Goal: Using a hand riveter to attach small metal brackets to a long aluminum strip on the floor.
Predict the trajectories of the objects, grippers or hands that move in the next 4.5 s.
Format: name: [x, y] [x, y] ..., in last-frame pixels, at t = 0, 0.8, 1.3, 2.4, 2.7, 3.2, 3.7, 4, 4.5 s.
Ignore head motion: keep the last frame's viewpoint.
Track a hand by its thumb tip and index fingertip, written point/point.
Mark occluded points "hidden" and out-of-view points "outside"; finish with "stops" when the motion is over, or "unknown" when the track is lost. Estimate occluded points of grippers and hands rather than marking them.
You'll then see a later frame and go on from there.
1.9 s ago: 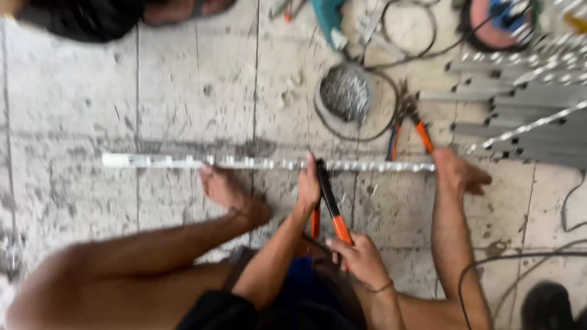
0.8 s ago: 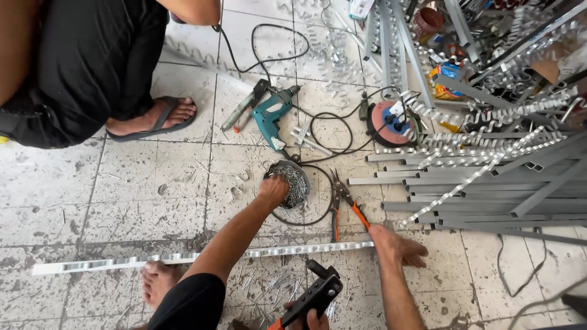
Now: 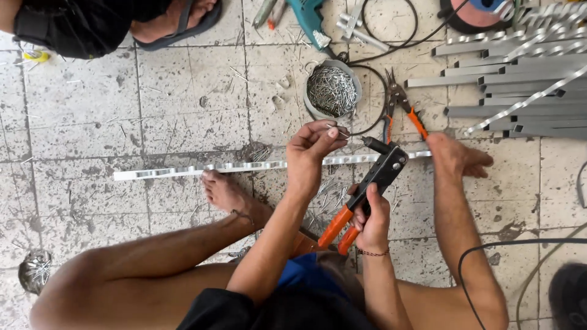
hand riveter with orange handles: [365, 191] [339, 189] [329, 205] [299, 189] [299, 180] [305, 186] [304, 191] [301, 195] [309, 185]
left hand: [333, 131]/[332, 125] [334, 142]/[329, 133] [324, 169]/[328, 172] [295, 153]/[308, 164] [282, 149]/[304, 161] [286, 156]/[303, 170] [301, 158]/[309, 174] [289, 152]/[301, 171] [293, 151]/[302, 165]
right hand: [376, 186]/[349, 192] [324, 206]/[331, 206] [324, 205]/[326, 202] [289, 194]/[299, 193] [299, 190]/[307, 180] [308, 209]/[313, 207] [301, 217]/[308, 226] [304, 217]/[317, 225] [312, 209]/[326, 211]

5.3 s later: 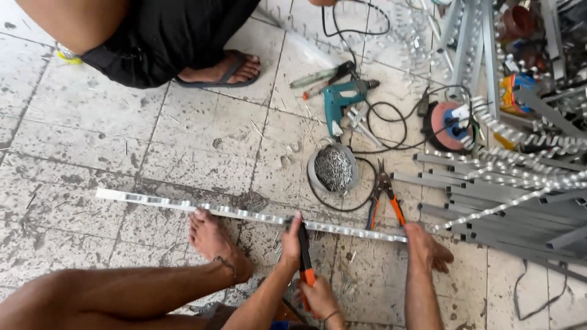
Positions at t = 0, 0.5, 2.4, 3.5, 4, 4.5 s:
hand riveter with orange handles: [305, 258] [307, 252] [306, 250] [306, 272] [308, 263] [300, 262]
left hand: [300, 217]/[307, 232] [300, 215]/[302, 234] [291, 217]/[306, 231] [283, 222]/[296, 235] stops
right hand: [300, 281]/[300, 284] [312, 281]/[322, 283] [452, 251]/[444, 260] [403, 229]/[423, 252] [339, 248]/[344, 247] [337, 278]/[325, 261]

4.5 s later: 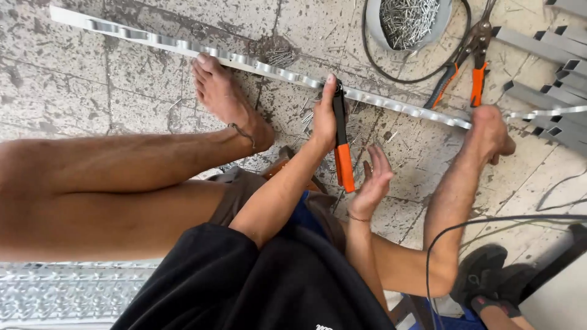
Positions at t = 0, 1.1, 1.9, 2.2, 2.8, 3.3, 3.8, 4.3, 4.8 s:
hand riveter with orange handles: [341, 138] [344, 130] [335, 125] [335, 124] [340, 129] [339, 117] [348, 121] [374, 182] [395, 222]
long aluminum strip with brackets: [268, 70] [268, 70] [268, 70] [268, 70] [268, 70] [268, 70] [268, 70] [268, 70] [283, 77]
left hand: [330, 77]/[343, 104] [341, 81]/[351, 107] [357, 143]/[339, 145] [353, 140]/[336, 145] [338, 77]/[344, 105] [360, 140]/[341, 141] [367, 147]/[346, 147] [370, 124]/[372, 147] [305, 84]/[305, 80]
right hand: [389, 169]/[374, 141] [333, 153]/[337, 151] [330, 155]/[332, 153] [327, 153]/[329, 155] [344, 176]/[351, 174] [331, 152]/[333, 157] [337, 154]/[336, 157] [352, 219]/[349, 226] [369, 225]/[368, 226]

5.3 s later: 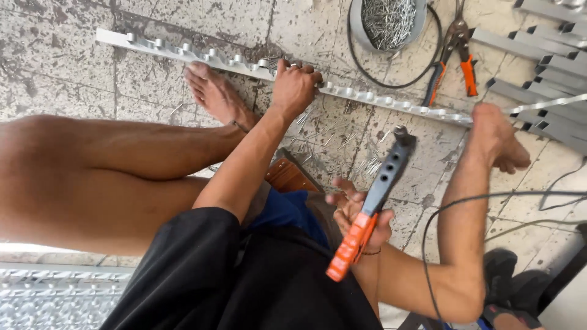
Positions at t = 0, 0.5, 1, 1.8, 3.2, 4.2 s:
hand riveter with orange handles: [374, 202] [368, 178] [330, 180] [358, 164] [391, 168] [388, 145]
long aluminum strip with brackets: [292, 78] [301, 82] [330, 85] [377, 97] stops
left hand: [319, 87]/[318, 81] [330, 90]/[325, 87] [352, 96]/[356, 95] [396, 19]/[404, 18] [437, 86]/[433, 84] [397, 125]/[383, 128]
right hand: [414, 197]/[386, 174] [476, 171]/[469, 161] [464, 114]/[478, 144] [490, 123]/[456, 126] [484, 132]/[481, 138] [381, 138]/[380, 143]

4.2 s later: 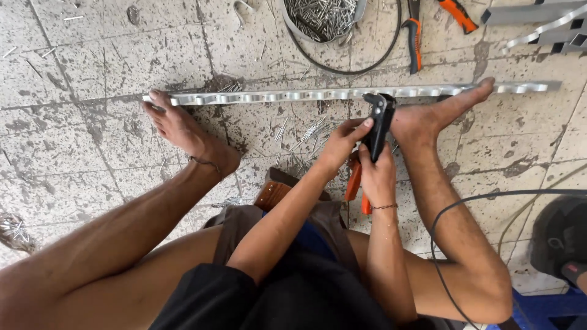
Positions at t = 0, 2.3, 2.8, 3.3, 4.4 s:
hand riveter with orange handles: [373, 147] [366, 156] [365, 149] [378, 146] [359, 147]
left hand: [375, 123]/[368, 122] [395, 99]/[372, 110] [390, 97]/[374, 107] [394, 96]/[385, 106] [389, 97]/[370, 108]
right hand: [359, 145]/[363, 147] [453, 117]/[425, 104] [411, 156]/[409, 158] [371, 180]/[385, 191] [491, 87]/[454, 90]

